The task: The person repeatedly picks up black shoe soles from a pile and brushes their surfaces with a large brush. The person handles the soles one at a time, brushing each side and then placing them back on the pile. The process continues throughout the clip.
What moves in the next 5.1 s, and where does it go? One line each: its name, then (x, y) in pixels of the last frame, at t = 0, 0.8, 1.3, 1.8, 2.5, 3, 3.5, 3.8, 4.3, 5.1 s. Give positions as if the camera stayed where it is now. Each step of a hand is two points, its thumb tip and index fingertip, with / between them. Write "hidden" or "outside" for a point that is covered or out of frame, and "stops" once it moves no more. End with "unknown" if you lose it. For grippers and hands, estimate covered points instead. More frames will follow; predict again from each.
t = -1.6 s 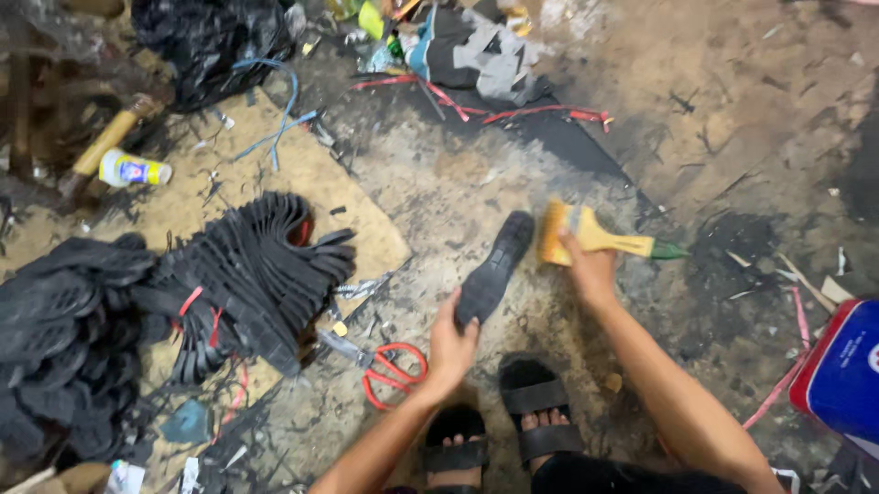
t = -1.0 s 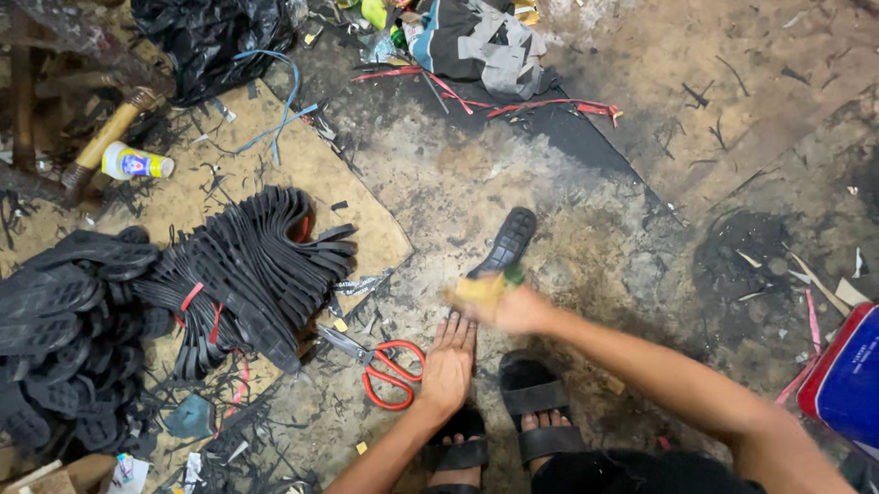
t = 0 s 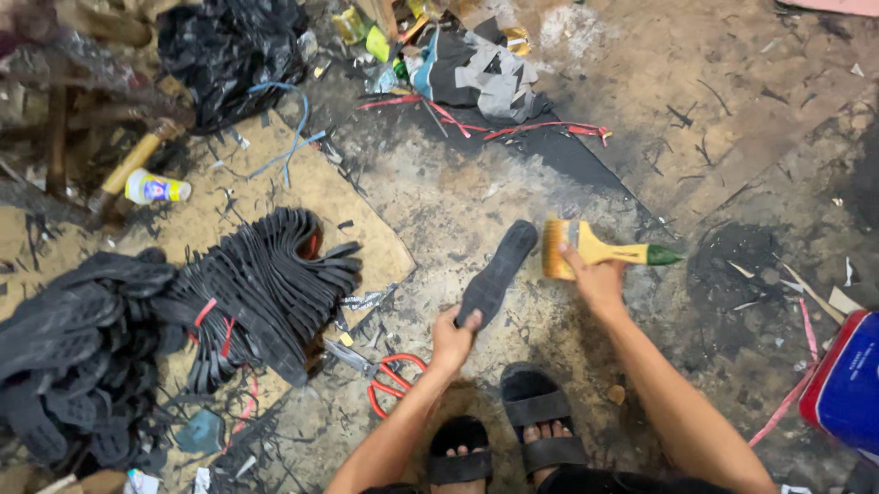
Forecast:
large yellow brush with green tip: (593, 250) (637, 247) (591, 245) (465, 300) (514, 213) (562, 240) (571, 236) (554, 234) (568, 250) (588, 250)
black shoe sole: (496, 276) (486, 260) (482, 262) (469, 278) (467, 283) (471, 273) (291, 353) (175, 435) (212, 441) (212, 441)
black shoe sole: (258, 322) (258, 322) (258, 322) (258, 322) (258, 322) (258, 322) (258, 322) (258, 322) (258, 325) (492, 282)
left hand: (478, 307)/(471, 295) (472, 311)/(481, 288) (475, 308)/(471, 281) (449, 367)/(443, 336) (448, 367)/(444, 335) (453, 325)/(432, 304) (287, 420)/(278, 398) (242, 463)/(219, 456) (239, 301)/(218, 291) (470, 316)/(454, 293)
right hand: (560, 245)/(568, 245) (600, 239)/(614, 230) (559, 240)/(564, 236) (462, 300)/(465, 283) (498, 218)/(501, 205) (531, 240)/(544, 232) (547, 242)/(557, 231) (532, 243)/(546, 227) (537, 257)/(549, 250) (564, 253)/(578, 244)

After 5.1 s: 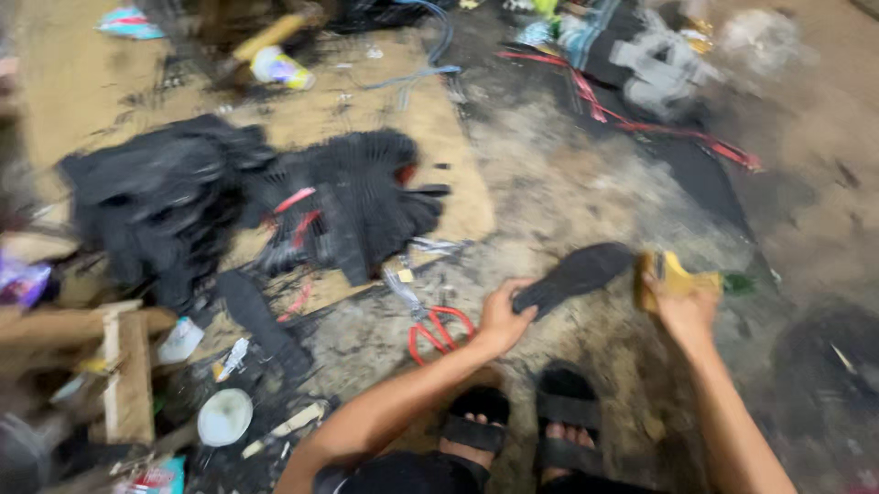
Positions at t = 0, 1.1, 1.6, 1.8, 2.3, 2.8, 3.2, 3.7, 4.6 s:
large yellow brush with green tip: (679, 283) (551, 311) (647, 259) (727, 274) (743, 284) (623, 218) (629, 209) (669, 246) (778, 271)
black shoe sole: (574, 277) (574, 290) (560, 297) (595, 275) (592, 269) (546, 268) (544, 270) (554, 264) (576, 245)
left hand: (538, 302)/(529, 273) (518, 373)/(528, 339) (521, 366)/(529, 343) (575, 310)/(570, 283) (566, 296)/(552, 257) (512, 353)/(522, 323) (510, 348)/(521, 321) (517, 312)/(508, 276) (546, 289)/(559, 260)
right hand: (651, 276)/(669, 272) (553, 303)/(562, 292) (604, 270)/(612, 271) (692, 253)/(708, 258) (709, 261)/(726, 259) (591, 240)/(597, 221) (584, 221)/(587, 204) (638, 225)/(654, 222) (747, 250)/(766, 237)

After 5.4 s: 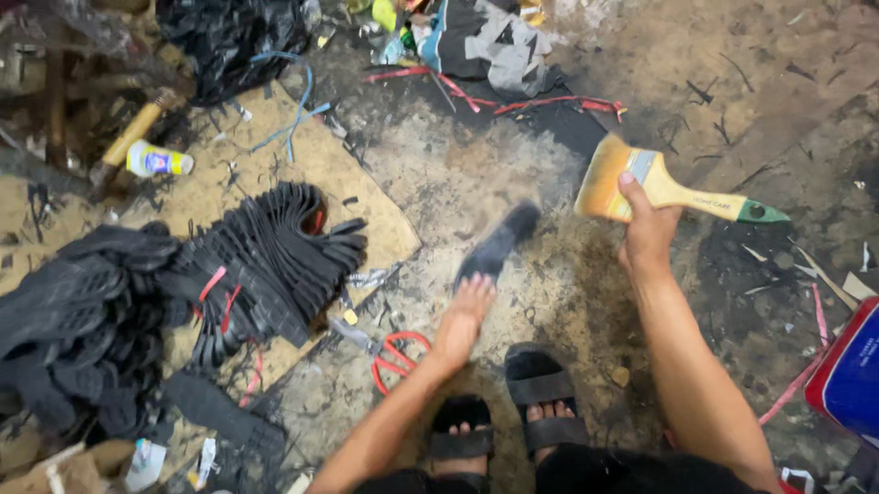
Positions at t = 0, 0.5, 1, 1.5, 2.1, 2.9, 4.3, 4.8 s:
large yellow brush with green tip: (662, 191) (586, 207) (469, 300) (582, 206) (490, 242) (513, 206) (560, 208) (574, 222)
black shoe sole: (497, 247) (434, 276) (463, 292) (493, 256) (472, 274) (473, 272) (205, 396) (221, 402)
left hand: (483, 292)/(496, 264) (417, 317)/(423, 303) (444, 333)/(447, 319) (466, 294)/(475, 270) (451, 353)/(449, 320) (442, 356)/(443, 322) (265, 409)/(238, 405) (230, 235)/(198, 220)
right hand: (629, 179)/(648, 161) (548, 202)/(558, 191) (471, 280)/(471, 257) (544, 204)/(556, 198) (480, 264)/(472, 248) (483, 231)/(485, 216) (538, 217)/(559, 196) (544, 232)/(555, 222)

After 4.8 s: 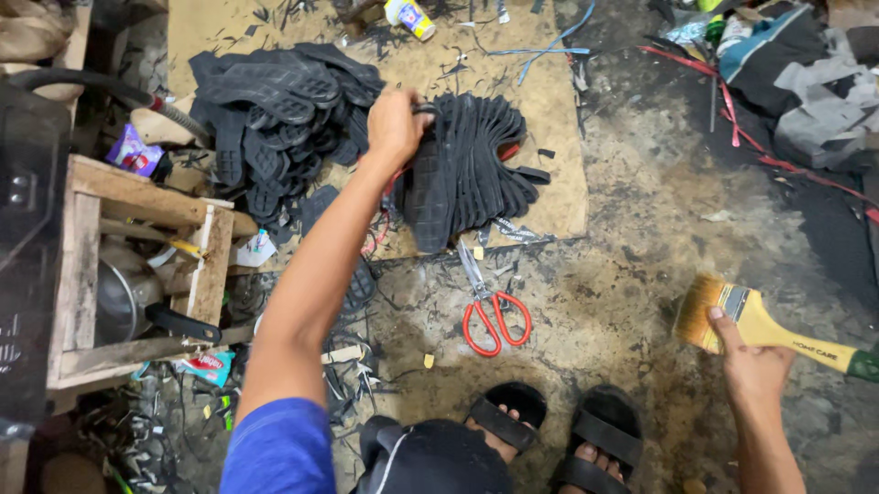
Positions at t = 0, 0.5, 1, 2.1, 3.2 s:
large yellow brush with green tip: (760, 327) (833, 344) (703, 282) (629, 308) (772, 347)
black shoe sole: (431, 178) (680, 252) (641, 294) (651, 289) (646, 304)
left hand: (440, 128)/(424, 99) (614, 249)/(611, 224) (569, 361)/(591, 336) (570, 359)/(588, 338) (596, 340)/(608, 300)
right hand: (719, 314)/(734, 312) (791, 317)/(824, 320) (698, 282)/(698, 269) (638, 298)/(648, 282) (755, 327)/(770, 330)

